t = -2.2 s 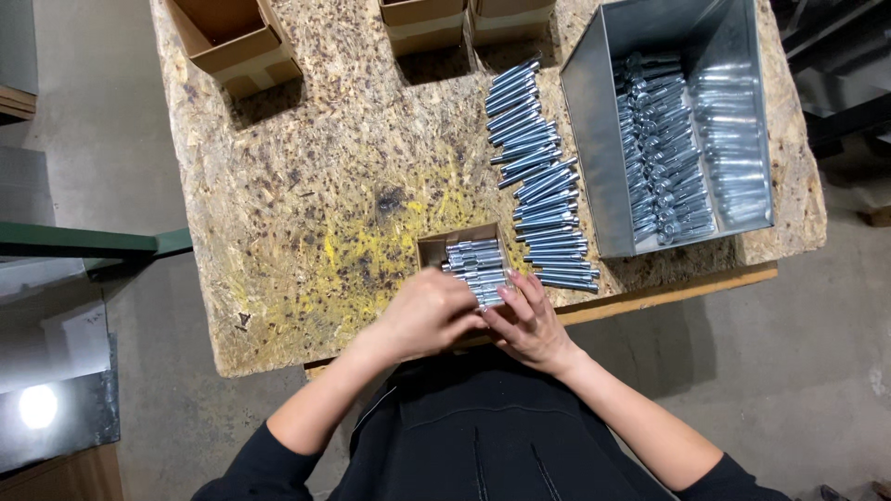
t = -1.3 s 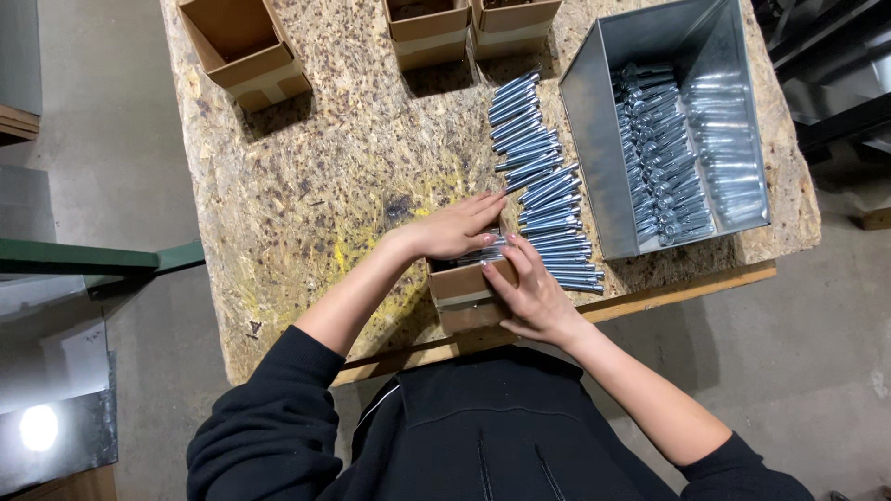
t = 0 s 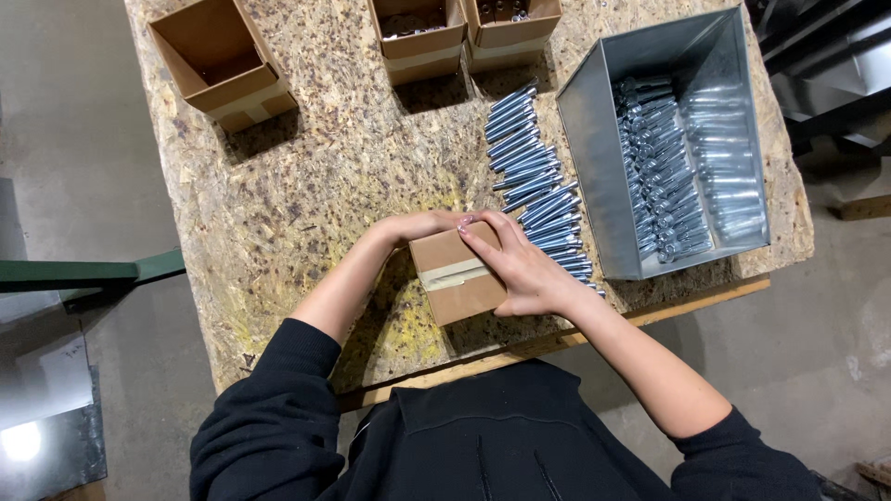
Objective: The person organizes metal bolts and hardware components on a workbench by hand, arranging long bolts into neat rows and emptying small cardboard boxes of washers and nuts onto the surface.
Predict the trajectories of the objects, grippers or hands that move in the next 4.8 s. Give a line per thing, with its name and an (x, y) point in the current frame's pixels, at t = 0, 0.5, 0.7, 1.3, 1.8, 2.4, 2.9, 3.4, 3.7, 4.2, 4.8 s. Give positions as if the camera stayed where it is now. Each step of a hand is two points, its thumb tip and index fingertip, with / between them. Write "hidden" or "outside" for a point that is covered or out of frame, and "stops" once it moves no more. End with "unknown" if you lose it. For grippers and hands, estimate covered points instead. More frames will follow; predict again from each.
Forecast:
small taped cardboard box: (459, 273) (459, 273) (459, 273) (453, 260) (448, 243) (449, 241) (453, 252) (461, 271) (467, 287) (476, 319) (497, 341)
bunch of short steel anchor sleeves: hidden hidden hidden hidden hidden hidden (449, 190) (444, 197) (444, 201) (448, 224) (448, 224)
left hand: (471, 226)/(486, 223) (464, 227)/(484, 215) (466, 233)/(488, 219) (458, 227)/(479, 211) (453, 202)/(471, 191) (457, 189)/(472, 180) (453, 173)/(460, 165) (440, 160)/(453, 150) (426, 153)/(441, 142) (369, 169)/(377, 154) (422, 315)/(433, 302)
right hand: (497, 303)/(462, 233) (489, 311)/(456, 238) (493, 305)/(454, 244) (483, 292)/(445, 226) (473, 288)/(436, 199) (474, 286)/(432, 197) (481, 298)/(440, 212) (490, 321)/(449, 234) (496, 335)/(454, 250) (509, 372)/(466, 284) (526, 399)/(489, 306)

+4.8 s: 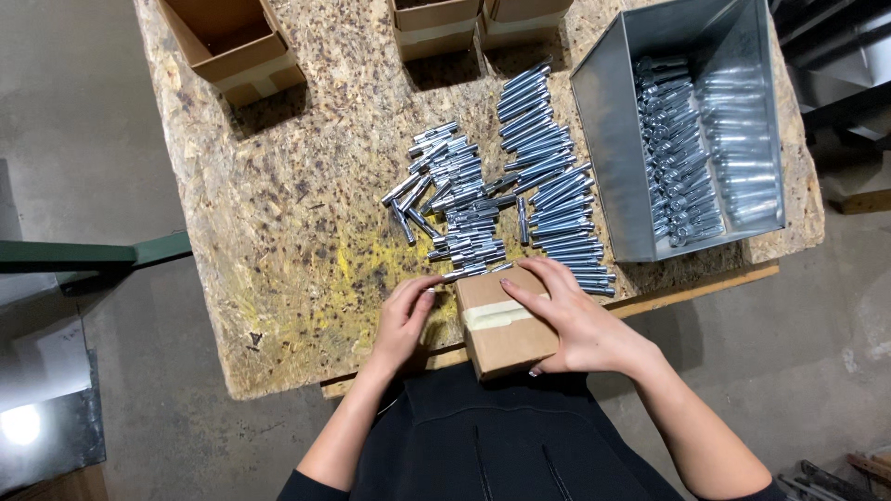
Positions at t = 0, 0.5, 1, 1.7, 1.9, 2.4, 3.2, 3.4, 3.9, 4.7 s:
small taped cardboard box: (507, 321) (501, 325) (394, 109) (323, 19) (317, 23) (322, 34) stops
short steel anchor sleeve: (522, 220) (522, 220) (522, 220) (521, 210) (518, 204) (522, 224) (488, 320) (478, 303) (488, 299) (491, 296)
left hand: (431, 295)/(442, 281) (466, 300)/(463, 300) (374, 167)/(364, 167) (325, 56)/(319, 50) (314, 58)/(309, 48) (386, 202)/(387, 193) (481, 315)/(479, 294) (480, 309)/(471, 299) (383, 229)/(392, 218) (396, 193)/(386, 184)
right hand: (538, 377)/(503, 284) (535, 389)/(488, 288) (559, 190)/(560, 150) (522, 221)/(526, 202) (517, 212)/(520, 192) (521, 225)/(524, 203) (485, 317)/(479, 289) (491, 309)/(483, 298) (496, 292)/(496, 283) (440, 148)/(435, 146)

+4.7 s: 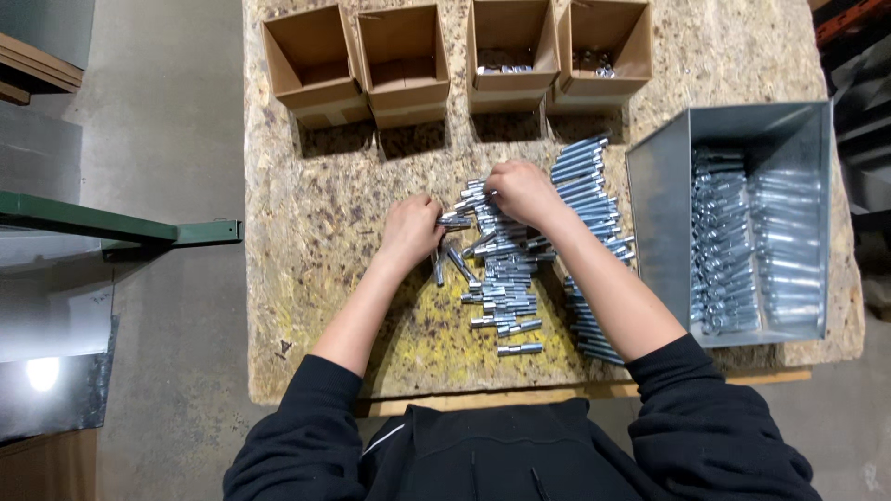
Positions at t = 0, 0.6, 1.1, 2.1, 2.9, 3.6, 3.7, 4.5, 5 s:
few short steel anchor sleeves: (451, 220) (438, 181) (458, 143) (464, 133) (482, 135) stops
short steel anchor sleeve: (437, 266) (437, 266) (437, 266) (437, 266) (437, 266) (437, 266) (437, 262) (397, 297) hidden
short steel anchor sleeve: (458, 264) (458, 264) (458, 264) (458, 264) (458, 264) (458, 264) (458, 264) (504, 322) (537, 363)
left hand: (442, 230)/(434, 219) (423, 194)/(425, 184) (454, 158)/(451, 147) (465, 139)/(462, 125) (455, 144)/(477, 126) (406, 257)/(431, 250) (421, 271)/(440, 258) (405, 306)/(400, 295) (510, 349)/(512, 340)
right hand: (493, 196)/(488, 193) (508, 150)/(503, 145) (504, 153)/(490, 131) (501, 146)/(500, 132) (514, 138)/(507, 125) (565, 233)/(553, 217) (529, 258)/(520, 244) (435, 254)/(433, 250) (550, 359)/(552, 344)

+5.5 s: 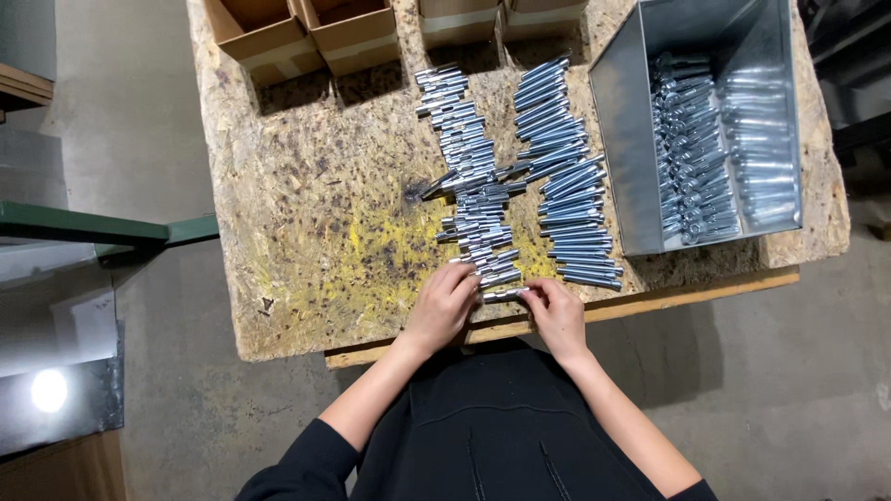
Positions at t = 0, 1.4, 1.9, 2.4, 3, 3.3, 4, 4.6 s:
left hand: (480, 290)/(480, 280) (466, 242)/(445, 214) (438, 207)/(429, 189) (421, 163)/(418, 152) (445, 136)/(441, 124) (424, 165)/(428, 160) (449, 177)/(445, 169) (436, 109)/(430, 100)
right hand: (523, 293)/(526, 286) (492, 298)/(486, 243) (526, 185)/(516, 162) (515, 182)/(511, 168) (458, 113)/(453, 100) (479, 124)/(471, 112) (515, 193)/(516, 183) (463, 86)/(464, 79)

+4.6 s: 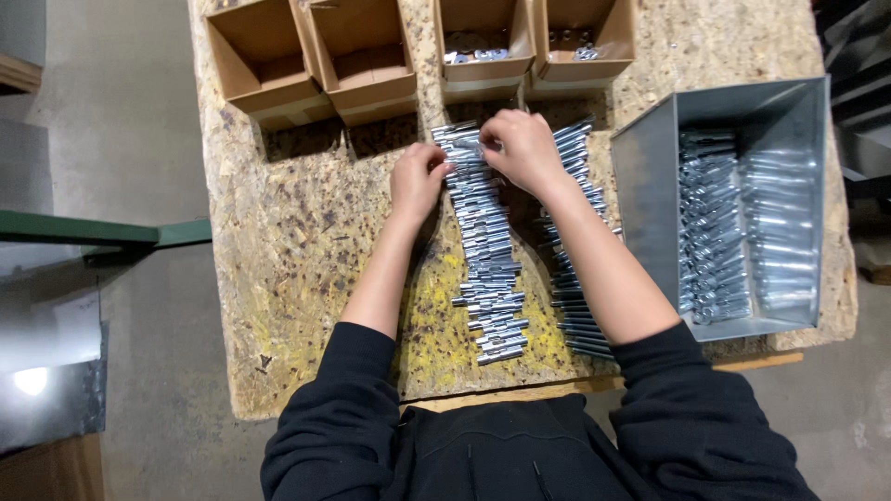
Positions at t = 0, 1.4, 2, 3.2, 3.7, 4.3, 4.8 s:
left hand: (452, 167)/(446, 157) (455, 286)/(451, 246) (481, 298)/(466, 257) (477, 309)/(466, 273) (479, 303)/(464, 265) (482, 300)/(466, 266) (455, 308)/(437, 271)
right hand: (483, 150)/(485, 143) (535, 270)/(527, 240) (526, 290)/(522, 257) (537, 285)/(528, 257) (529, 276)/(523, 250) (522, 279)/(521, 253) (550, 302)/(549, 269)

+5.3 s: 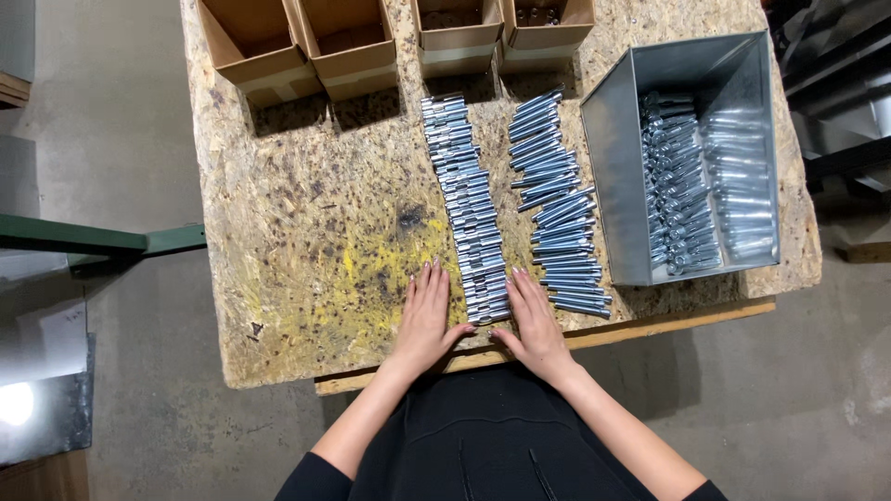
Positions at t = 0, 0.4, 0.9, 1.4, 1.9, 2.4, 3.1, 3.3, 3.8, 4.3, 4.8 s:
small taped cardboard box: (458, 31) (458, 31) (458, 31) (458, 31) (457, 14) outside (334, 237) (314, 229) (314, 206) (328, 196) (327, 191)
bunch of flat steel washers: (451, 25) (451, 25) (451, 25) (451, 25) (445, 31) (444, 40) (334, 254) hidden hidden hidden (375, 164)
left hand: (475, 326)/(449, 271) (425, 276)/(407, 233) (294, 122)/(276, 84) (321, 81)/(306, 35) (325, 74)/(319, 41) (316, 68)/(287, 17) (272, 245)/(305, 231) (281, 245)/(298, 224) (302, 246)/(250, 194) (321, 246)/(285, 183) (312, 238)/(314, 169)
right hand: (490, 330)/(503, 281) (522, 304)/(537, 263) (499, 251)/(508, 218) (502, 186)/(503, 159) (477, 50)/(468, 49) (451, 24)/(475, 51) (348, 270)/(350, 271) (315, 283)/(312, 257) (376, 199)/(391, 176) (408, 172)/(394, 157) (393, 176)/(387, 159)

